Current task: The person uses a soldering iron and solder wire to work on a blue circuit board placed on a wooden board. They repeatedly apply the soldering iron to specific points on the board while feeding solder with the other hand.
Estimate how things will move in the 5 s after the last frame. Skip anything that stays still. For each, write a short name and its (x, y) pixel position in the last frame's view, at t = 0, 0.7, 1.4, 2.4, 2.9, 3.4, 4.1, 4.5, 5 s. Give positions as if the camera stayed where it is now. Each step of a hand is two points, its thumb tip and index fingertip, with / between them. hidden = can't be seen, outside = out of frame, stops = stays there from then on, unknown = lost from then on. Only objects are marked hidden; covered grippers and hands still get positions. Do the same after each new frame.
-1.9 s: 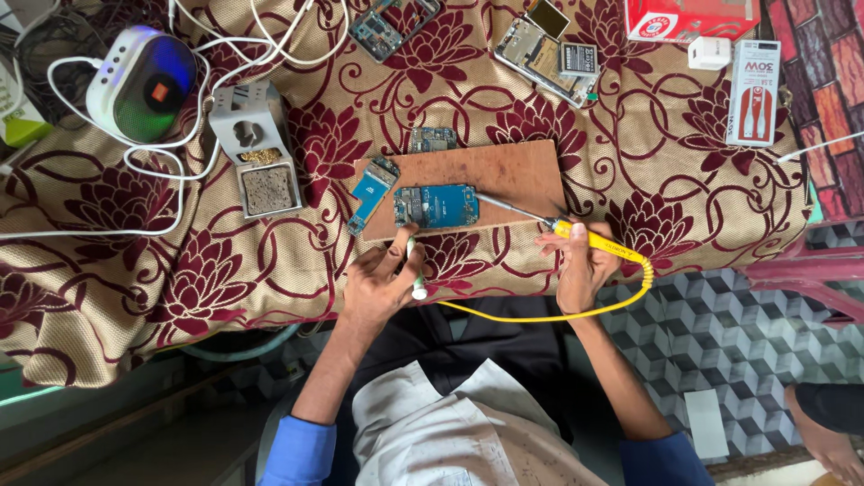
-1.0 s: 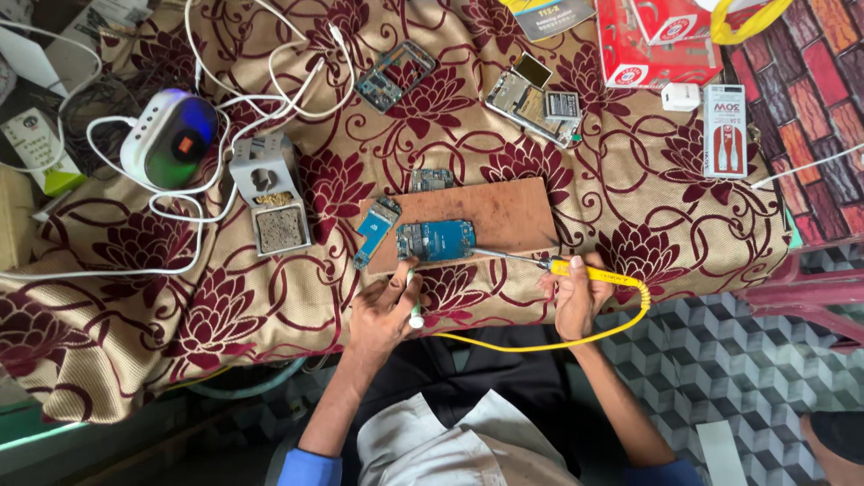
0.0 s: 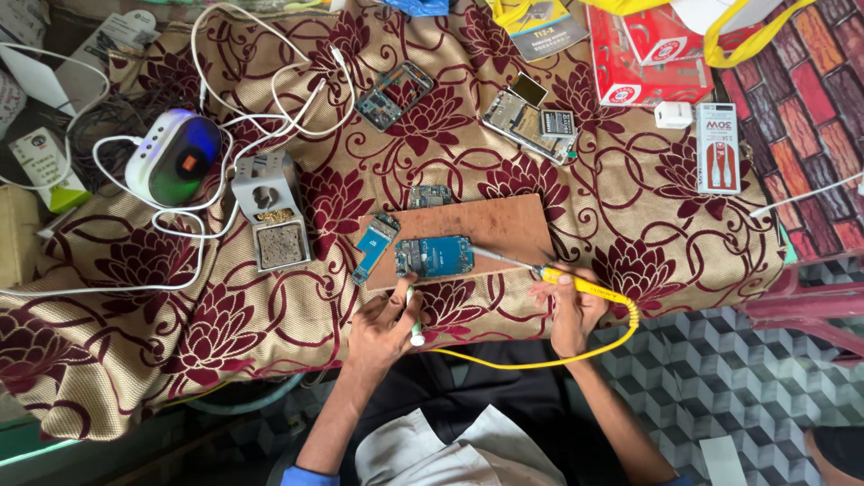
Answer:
right hand: (564, 276)/(557, 268) (552, 285)/(549, 267) (550, 271)/(547, 271) (543, 277)/(543, 277) (543, 280)/(544, 273) (558, 277)/(558, 271) (552, 283)/(552, 286) stops

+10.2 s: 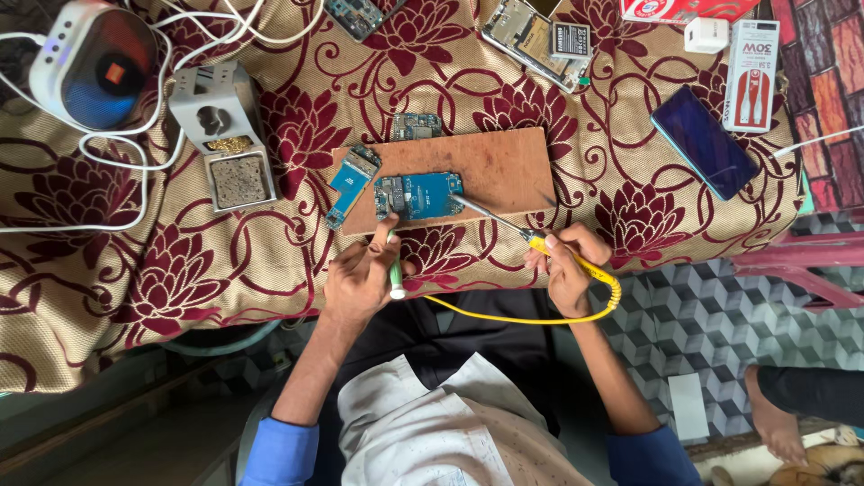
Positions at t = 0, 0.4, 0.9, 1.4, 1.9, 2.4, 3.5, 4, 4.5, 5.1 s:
green and white screwdriver: (396, 274) (395, 273) (393, 271) (397, 272) (396, 289) (369, 407) (301, 229) (301, 229) (301, 229) (274, 218)
left hand: (411, 253)/(389, 245) (410, 255)/(393, 239) (407, 252)/(387, 241) (410, 253)/(390, 240) (389, 257)/(389, 262) (366, 416)/(373, 400) (335, 322)/(393, 349) outside (320, 227)/(290, 216) (273, 237)/(270, 237)

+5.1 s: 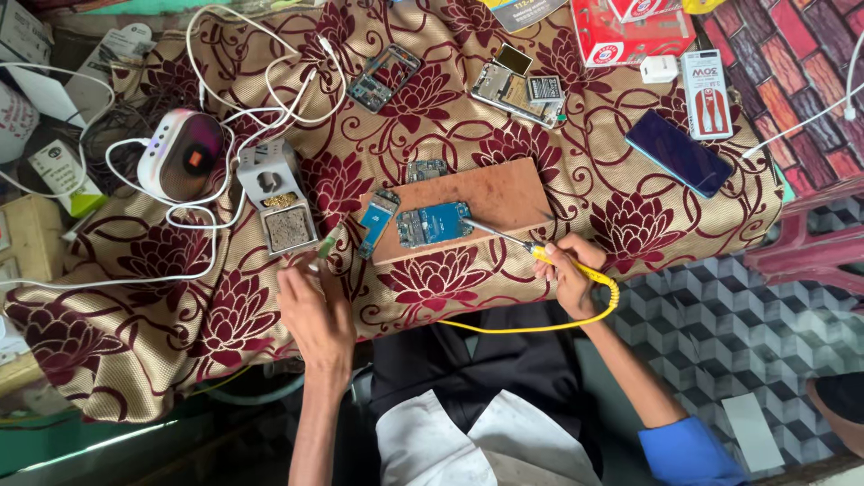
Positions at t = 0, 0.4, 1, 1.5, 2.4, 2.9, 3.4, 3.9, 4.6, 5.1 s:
yellow soldering iron: (543, 252) (543, 252) (545, 253) (550, 253) (569, 230) (566, 236) (557, 238) (555, 239) (549, 239) (548, 237)
green and white screwdriver: (325, 248) (364, 243) (406, 214) (395, 238) (409, 261) (400, 255) (406, 257) stops
left hand: (323, 271)/(320, 272) (353, 235)/(351, 233) (403, 223)/(402, 208) (396, 242)/(405, 224) (420, 260)/(414, 232) (413, 254)/(393, 234) (413, 256)/(398, 236) (420, 255)/(409, 258) (415, 255)/(406, 245) (414, 258)/(412, 246)
right hand: (553, 246)/(554, 258) (552, 245)/(554, 258) (554, 246)/(553, 257) (563, 245)/(558, 253) (591, 222)/(574, 222) (584, 224)/(566, 229) (569, 226)/(560, 234) (568, 229)/(558, 234) (558, 228)/(550, 233) (555, 227)/(552, 235)

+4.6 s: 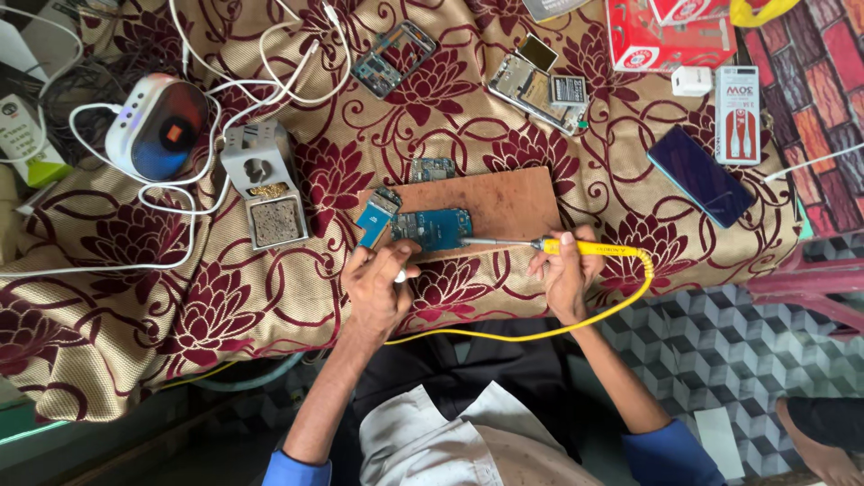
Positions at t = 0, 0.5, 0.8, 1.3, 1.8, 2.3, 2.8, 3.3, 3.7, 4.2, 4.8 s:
left hand: (410, 256)/(403, 250) (409, 259)/(409, 249) (411, 257)/(409, 254) (414, 257)/(411, 252) (410, 261)/(410, 255) (410, 263)/(410, 260) (413, 261)/(411, 255) (411, 256)/(406, 259) (395, 267)/(398, 264) (402, 263)/(401, 266) (404, 256)/(401, 264)

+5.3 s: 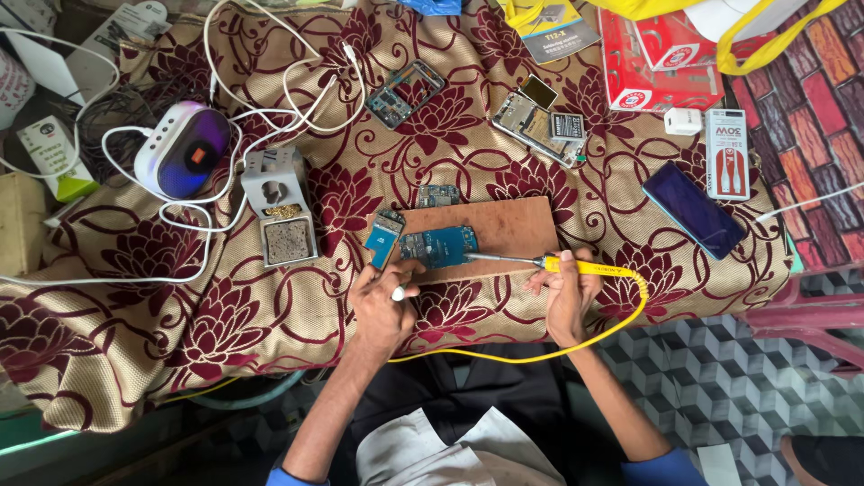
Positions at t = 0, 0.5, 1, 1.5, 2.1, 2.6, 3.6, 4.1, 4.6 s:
right hand: (567, 254)/(559, 263) (573, 255)/(564, 262) (573, 256)/(565, 266) (588, 255)/(576, 262) (576, 257)/(568, 265) (573, 253)/(562, 257) (572, 255)/(561, 261) (568, 256)/(557, 263) (585, 255)/(569, 257)

